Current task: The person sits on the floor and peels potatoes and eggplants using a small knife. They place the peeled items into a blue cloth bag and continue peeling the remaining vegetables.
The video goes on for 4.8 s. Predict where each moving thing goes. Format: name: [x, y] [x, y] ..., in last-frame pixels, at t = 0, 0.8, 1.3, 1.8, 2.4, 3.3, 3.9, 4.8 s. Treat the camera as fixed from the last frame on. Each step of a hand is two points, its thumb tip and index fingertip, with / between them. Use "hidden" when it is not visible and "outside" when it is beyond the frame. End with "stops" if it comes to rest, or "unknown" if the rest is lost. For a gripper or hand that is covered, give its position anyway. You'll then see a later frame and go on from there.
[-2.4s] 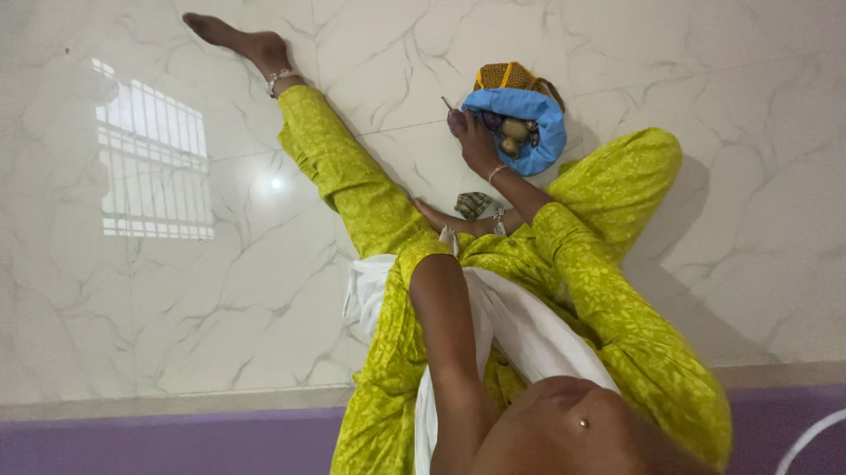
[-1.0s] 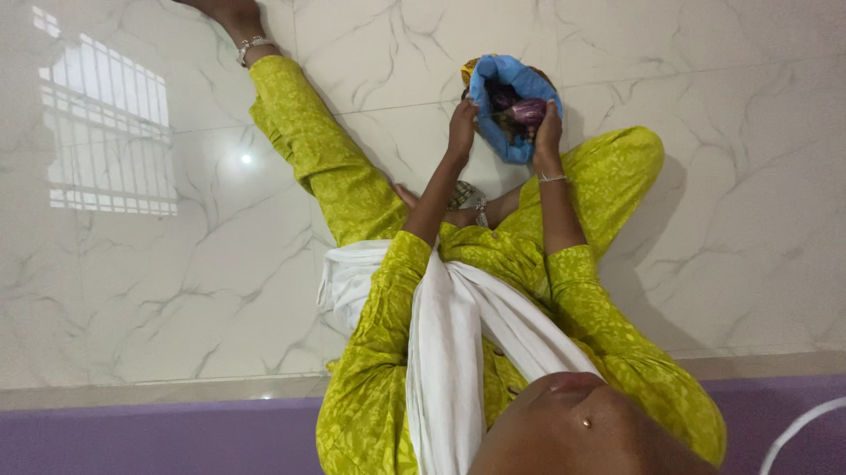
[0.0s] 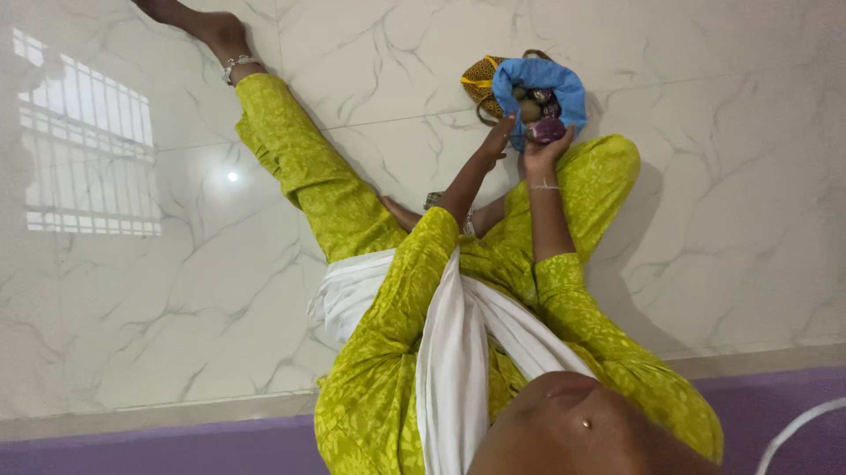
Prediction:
small purple eggplant with long stem: [546, 131] [429, 163] [424, 171] [430, 171] [438, 169] [427, 163] [431, 165] [436, 173]
blue and yellow cloth bag of vegetables: [533, 99] [516, 106] stops
small green checked cloth: [434, 201] [434, 201] [436, 205] [450, 158] [459, 154] [426, 173] [432, 172] [439, 167]
left hand: [523, 119]/[514, 106] [412, 150]/[432, 147] [409, 152]/[423, 153] [414, 153]/[430, 151] [430, 156]/[439, 156] [420, 153]/[436, 154] [422, 155]/[436, 157] [428, 153]/[442, 157]
right hand: [583, 115]/[556, 108] [445, 159]/[443, 159] [447, 196]/[444, 189] [458, 163]/[463, 154] [471, 149]/[471, 138] [431, 173]/[427, 157] [435, 169]/[430, 161] [441, 160]/[436, 156]

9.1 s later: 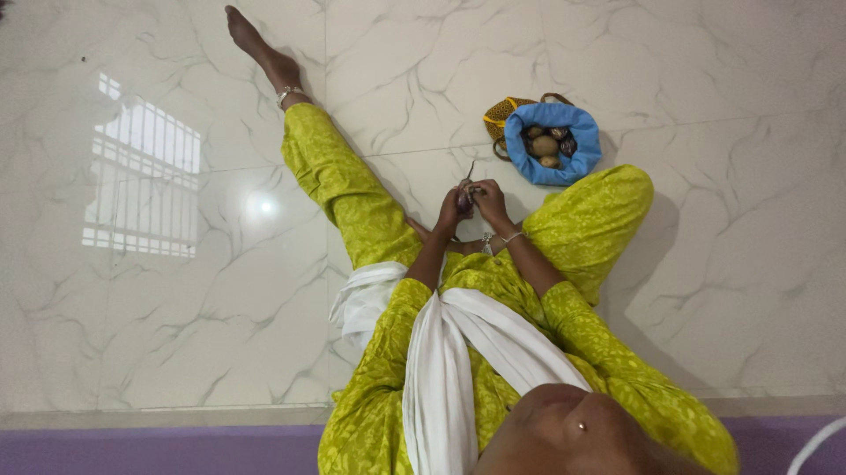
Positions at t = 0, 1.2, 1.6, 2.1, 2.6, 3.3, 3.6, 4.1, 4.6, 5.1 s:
left hand: [457, 179]/[474, 186] [451, 179]/[470, 178] [453, 177]/[470, 182] [453, 178]/[469, 182] [453, 178]/[469, 175] [451, 178]/[462, 174] [452, 177]/[458, 173] [454, 180]/[464, 176] [450, 175]/[469, 179] [432, 175]/[459, 181]
right hand: [469, 189]/[466, 181] [463, 199]/[461, 190] [492, 167]/[483, 163] [484, 176]/[489, 158] [461, 201]/[461, 177] [464, 188]/[464, 174] [469, 185]/[468, 174] [471, 194]/[467, 183] [465, 195]/[459, 184] [457, 199]/[453, 187]

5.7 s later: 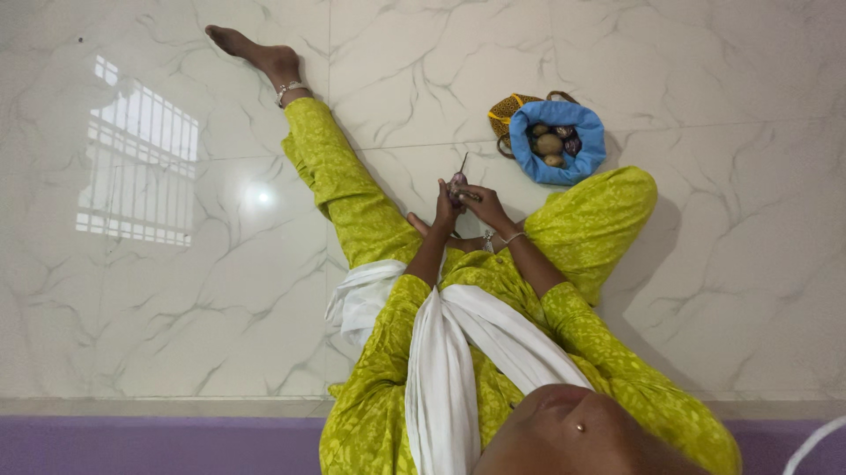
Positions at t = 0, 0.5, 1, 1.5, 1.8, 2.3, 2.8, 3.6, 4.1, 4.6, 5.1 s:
small green checked cloth: [459, 195] [462, 190] [466, 185] [472, 181] [463, 177] [457, 184] [458, 187] [471, 190] [464, 199] stops

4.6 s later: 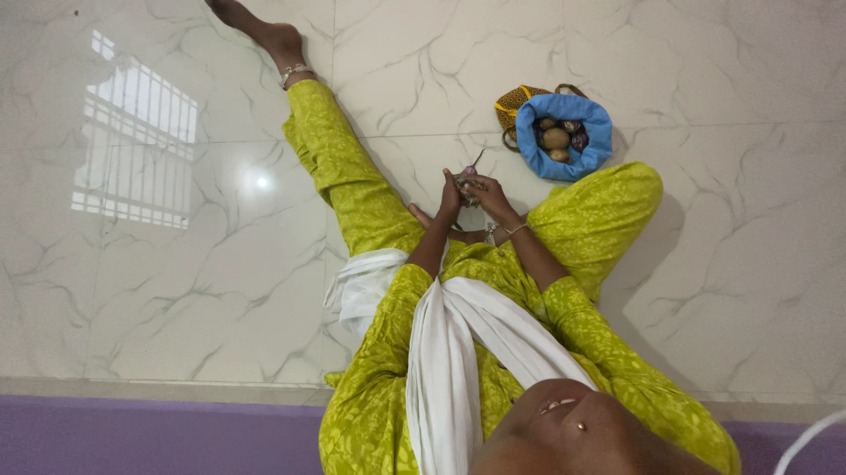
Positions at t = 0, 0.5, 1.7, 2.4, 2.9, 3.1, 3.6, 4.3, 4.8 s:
right hand: [463, 182]/[459, 178] [459, 187]/[455, 180] [461, 182]/[457, 176] [466, 177]/[464, 169] [466, 178]/[464, 170] [474, 175]/[469, 166] [476, 175]/[471, 169] [471, 173]/[468, 163] [473, 172]/[470, 162]

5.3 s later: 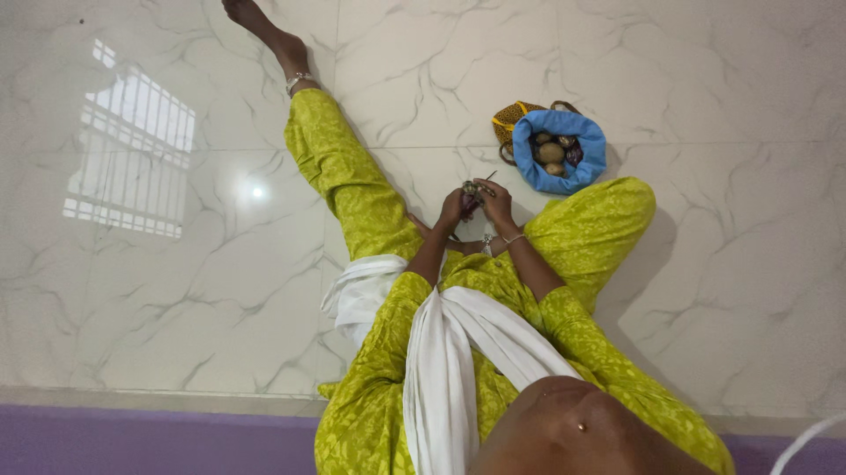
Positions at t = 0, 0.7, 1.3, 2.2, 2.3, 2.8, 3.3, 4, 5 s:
small purple eggplant with long stem: [469, 199] [465, 189] [467, 190] [462, 184] [460, 184] [461, 183] [446, 183] [460, 185] [460, 184]
small green checked cloth: [472, 190] [461, 197] [462, 191] [459, 196] [458, 197] [460, 196] [487, 175] [479, 181] [476, 183]
left hand: [462, 181]/[476, 191] [453, 175]/[471, 185] [455, 172]/[475, 183] [444, 170]/[470, 175] [439, 170]/[467, 173] [442, 171]/[468, 173] [426, 168]/[451, 168] [450, 166]/[466, 166] [446, 169]/[467, 170]
right hand: [474, 185]/[470, 175] [465, 192]/[459, 182] [465, 185]/[461, 177] [461, 188]/[456, 180] [459, 190]/[454, 183] [462, 189]/[457, 181] [492, 171]/[497, 157] [487, 175]/[493, 161] [472, 183]/[477, 175]

